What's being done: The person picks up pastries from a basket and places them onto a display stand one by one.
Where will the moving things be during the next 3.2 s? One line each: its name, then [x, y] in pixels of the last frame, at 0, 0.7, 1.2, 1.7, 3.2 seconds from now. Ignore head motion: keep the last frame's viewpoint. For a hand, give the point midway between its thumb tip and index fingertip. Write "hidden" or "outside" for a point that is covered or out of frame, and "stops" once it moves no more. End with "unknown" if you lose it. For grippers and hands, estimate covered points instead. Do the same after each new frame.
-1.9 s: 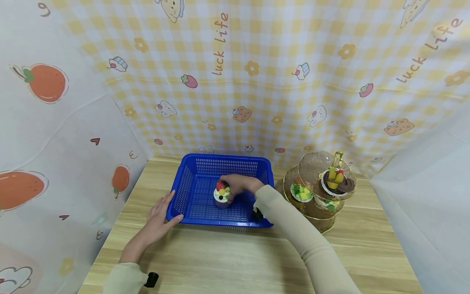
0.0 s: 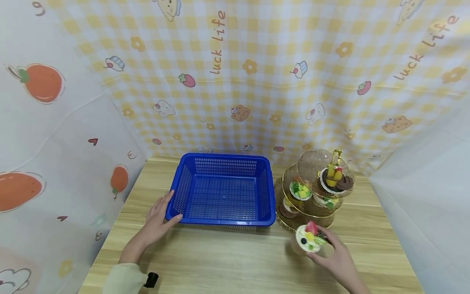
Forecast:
white cream cupcake topped with mixed fruit: [308, 239] [325, 226] [320, 219] [315, 213] [313, 211]
right hand: [308, 241] [326, 227] [322, 221] [317, 214] [323, 222]

